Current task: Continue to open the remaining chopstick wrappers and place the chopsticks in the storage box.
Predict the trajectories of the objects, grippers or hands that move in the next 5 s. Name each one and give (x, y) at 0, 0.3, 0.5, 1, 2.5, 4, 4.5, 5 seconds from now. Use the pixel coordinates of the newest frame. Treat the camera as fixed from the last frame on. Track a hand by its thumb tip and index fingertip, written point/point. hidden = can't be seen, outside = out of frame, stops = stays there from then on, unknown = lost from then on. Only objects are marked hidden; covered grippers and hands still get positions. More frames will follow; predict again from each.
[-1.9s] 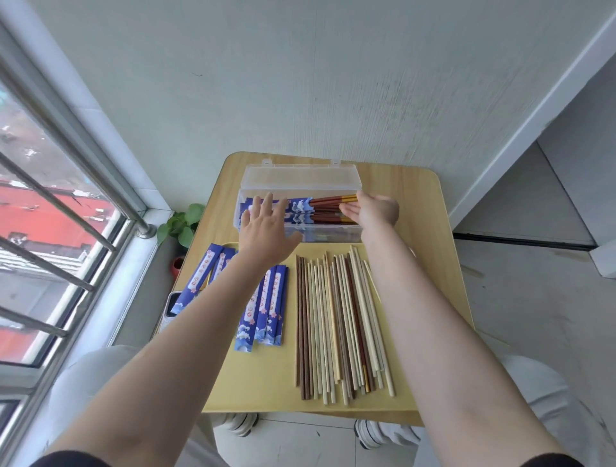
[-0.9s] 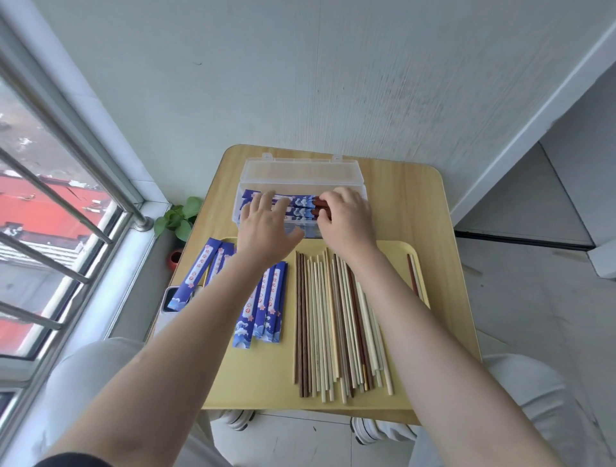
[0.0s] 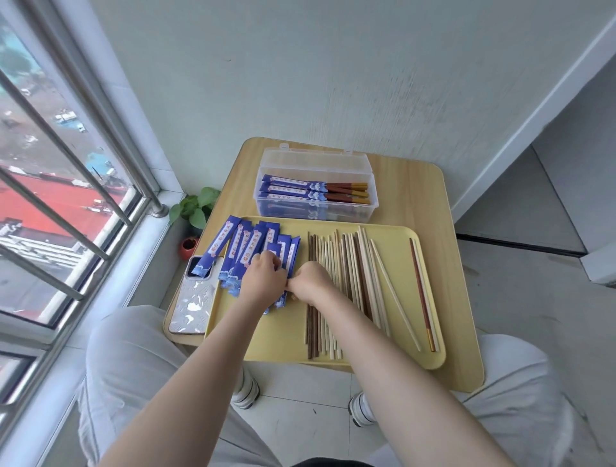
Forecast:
blue paper chopstick wrapper: (291, 260) (296, 259) (302, 254) (326, 250) (337, 278) (325, 299) (313, 308) (304, 314)
brown gold-tipped chopstick: (423, 294) (423, 294) (423, 294) (423, 294) (402, 317) (410, 230) (362, 270) (333, 267)
left hand: (277, 268)/(277, 264) (284, 263)/(283, 260) (298, 256)/(290, 262) (319, 264)/(316, 233) (345, 261)/(352, 277) (343, 258)/(343, 295) (335, 263)/(336, 292) (331, 278)/(326, 284)
right hand: (285, 282)/(289, 288) (296, 275)/(309, 288) (298, 266)/(315, 279) (338, 253)/(334, 253) (383, 278)/(390, 287) (373, 244)/(368, 245) (370, 237)/(370, 222) (360, 284)/(367, 277)

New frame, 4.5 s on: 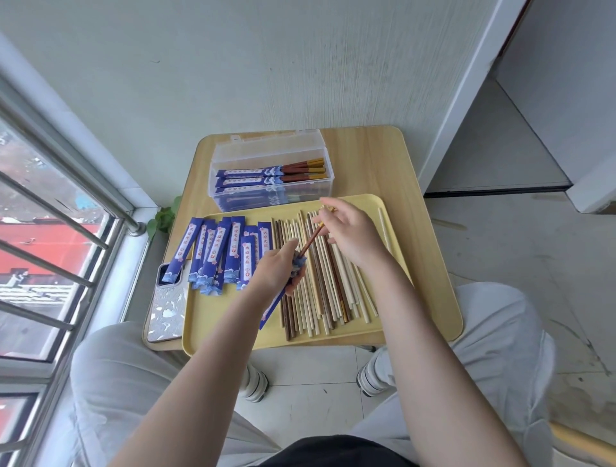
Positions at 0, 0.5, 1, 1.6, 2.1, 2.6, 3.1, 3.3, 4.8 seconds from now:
blue paper chopstick wrapper: (280, 290) (277, 298) (279, 299) (278, 300) (277, 292) (281, 255) (278, 248) (277, 244) (250, 182)
brown gold-tipped chopstick: (310, 242) (288, 245) (290, 245) (288, 243) (288, 236) (294, 238) (290, 225) (288, 219) (281, 166)
brown gold-tipped chopstick: (334, 274) (334, 274) (334, 274) (321, 260) (317, 212) (325, 179) (293, 205) (283, 220) (274, 162)
left hand: (296, 242)/(301, 270) (298, 258)/(295, 265) (302, 263)/(296, 265) (296, 252)/(297, 261) (281, 252)/(299, 259) (304, 256)/(290, 262) (307, 240)/(293, 249) (305, 237)/(291, 246) (268, 198)/(257, 174)
right hand: (321, 208)/(323, 194) (330, 258)/(337, 250) (322, 257)/(318, 256) (331, 261)/(335, 260) (327, 219)/(318, 212) (338, 173)/(328, 189) (302, 181)/(331, 146) (314, 166)/(325, 140) (300, 180)/(308, 194)

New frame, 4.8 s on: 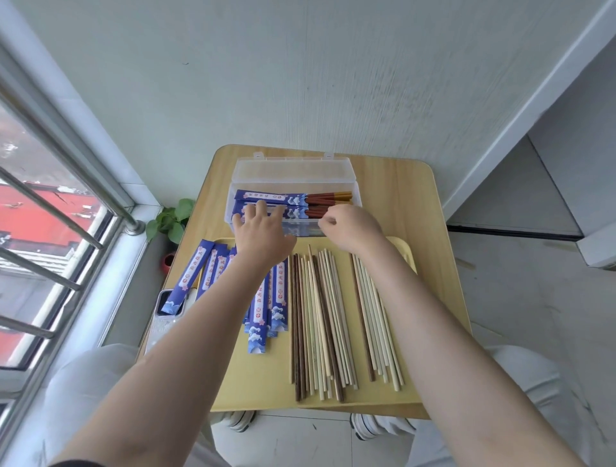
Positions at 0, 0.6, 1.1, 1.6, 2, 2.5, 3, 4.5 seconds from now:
blue paper chopstick wrapper: (189, 275) (183, 278) (186, 285) (259, 269) (301, 287) (307, 287) (325, 300) (299, 334)
left hand: (289, 231)/(279, 201) (191, 282)/(192, 258) (179, 283)/(179, 259) (261, 280)/(261, 273) (303, 289)/(308, 275) (300, 279)/(306, 285) (319, 298)/(317, 296) (319, 316)/(316, 325)
right hand: (328, 217)/(335, 234) (263, 255)/(261, 255) (225, 306)/(226, 269) (280, 285)/(282, 283) (324, 298)/(316, 293) (334, 292)/(329, 291) (343, 294)/(341, 303) (350, 315)/(355, 318)

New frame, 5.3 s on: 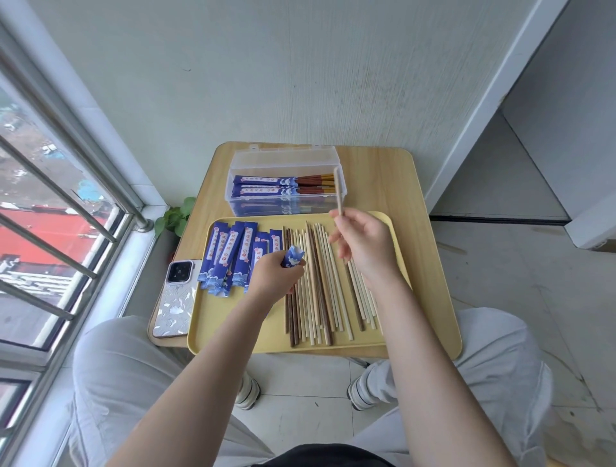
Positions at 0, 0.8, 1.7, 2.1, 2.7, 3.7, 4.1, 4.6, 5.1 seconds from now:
blue paper chopstick wrapper: (288, 262) (298, 273) (283, 314) (282, 315) (283, 307) (290, 303) (301, 260) (279, 171) (267, 182)
light bamboo chopstick: (340, 204) (331, 225) (299, 252) (296, 249) (298, 241) (318, 241) (322, 225) (320, 169) (300, 180)
light bamboo chopstick: hidden hidden (332, 270) (327, 252) (351, 206) (323, 239) (323, 228) (320, 171) (300, 182)
left hand: (298, 267)/(297, 270) (323, 270)/(310, 278) (297, 262)/(304, 273) (296, 258)/(299, 270) (296, 251)/(301, 263) (312, 255)/(312, 267) (313, 230)/(313, 249) (283, 178)/(276, 165) (283, 186)/(273, 183)
right hand: (340, 218)/(331, 217) (331, 229)/(331, 224) (339, 279)/(341, 279) (335, 246)/(323, 241) (352, 205)/(342, 209) (337, 219)/(346, 201) (343, 204)/(337, 199) (354, 168)/(353, 165) (298, 176)/(298, 184)

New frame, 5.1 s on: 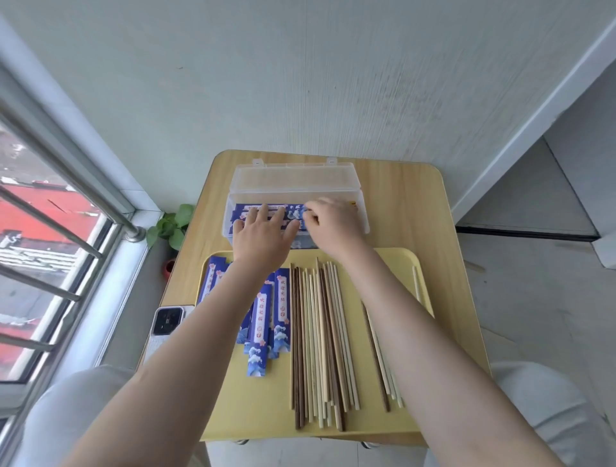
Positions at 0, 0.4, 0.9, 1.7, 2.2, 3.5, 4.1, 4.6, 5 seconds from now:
blue paper chopstick wrapper: (282, 308) (282, 308) (282, 308) (283, 318) (272, 305) (277, 383) (274, 382) (275, 382) (273, 392)
light bamboo chopstick: hidden hidden hidden hidden hidden hidden (313, 318) (322, 311) (340, 264)
left hand: (292, 220)/(280, 209) (290, 218)/(281, 199) (270, 310)/(266, 306) (276, 313)/(267, 316) (274, 296)/(280, 300) (300, 323)/(282, 320) (297, 322)/(281, 321) (295, 326)/(283, 317) (311, 329)/(303, 336)
right hand: (311, 208)/(310, 214) (308, 215)/(311, 206) (282, 358)/(284, 280) (283, 347)/(286, 293) (282, 311)/(293, 293) (313, 344)/(317, 329) (321, 336)/(323, 324) (325, 319)/(327, 323) (340, 289)/(333, 279)

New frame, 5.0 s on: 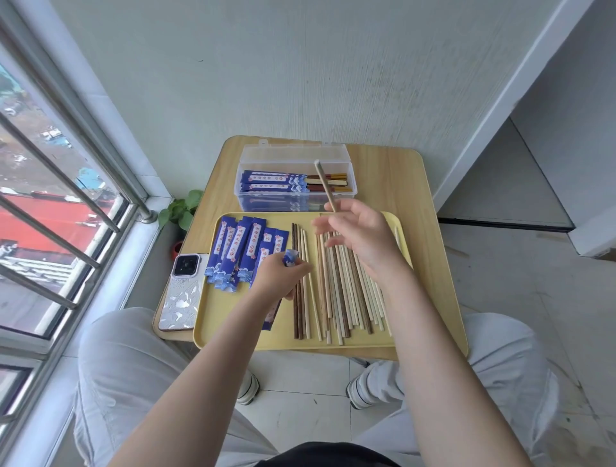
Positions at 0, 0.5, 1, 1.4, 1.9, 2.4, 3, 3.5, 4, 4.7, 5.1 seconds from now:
blue paper chopstick wrapper: (277, 293) (286, 276) (297, 297) (281, 314) (282, 317) (281, 317) (281, 318) (287, 309) (276, 308) (279, 306) (285, 304)
light bamboo chopstick: (330, 197) (364, 201) (319, 229) (290, 253) (293, 255) (295, 255) (297, 255) (295, 243) (293, 239) (309, 254) (317, 250)
light bamboo chopstick: hidden hidden hidden (315, 270) (315, 270) (313, 269) (313, 274) (321, 221) (360, 199) (347, 214) (338, 223)
left hand: (307, 265)/(301, 272) (314, 275)/(295, 281) (335, 259)/(328, 249) (286, 263)/(295, 271) (289, 266)/(294, 274) (291, 266)/(296, 275) (294, 266)/(298, 275) (296, 258)/(300, 265) (283, 240)/(296, 274) (293, 243)/(301, 282) (309, 240)/(313, 281)
right hand: (331, 218)/(325, 211) (364, 187)/(351, 205) (305, 235)/(304, 234) (328, 278)/(331, 287) (323, 281)/(321, 275) (319, 290)/(317, 284) (319, 286)/(318, 284) (327, 230)/(318, 228) (363, 191)/(352, 190) (352, 202)/(347, 195) (334, 219)/(373, 172)

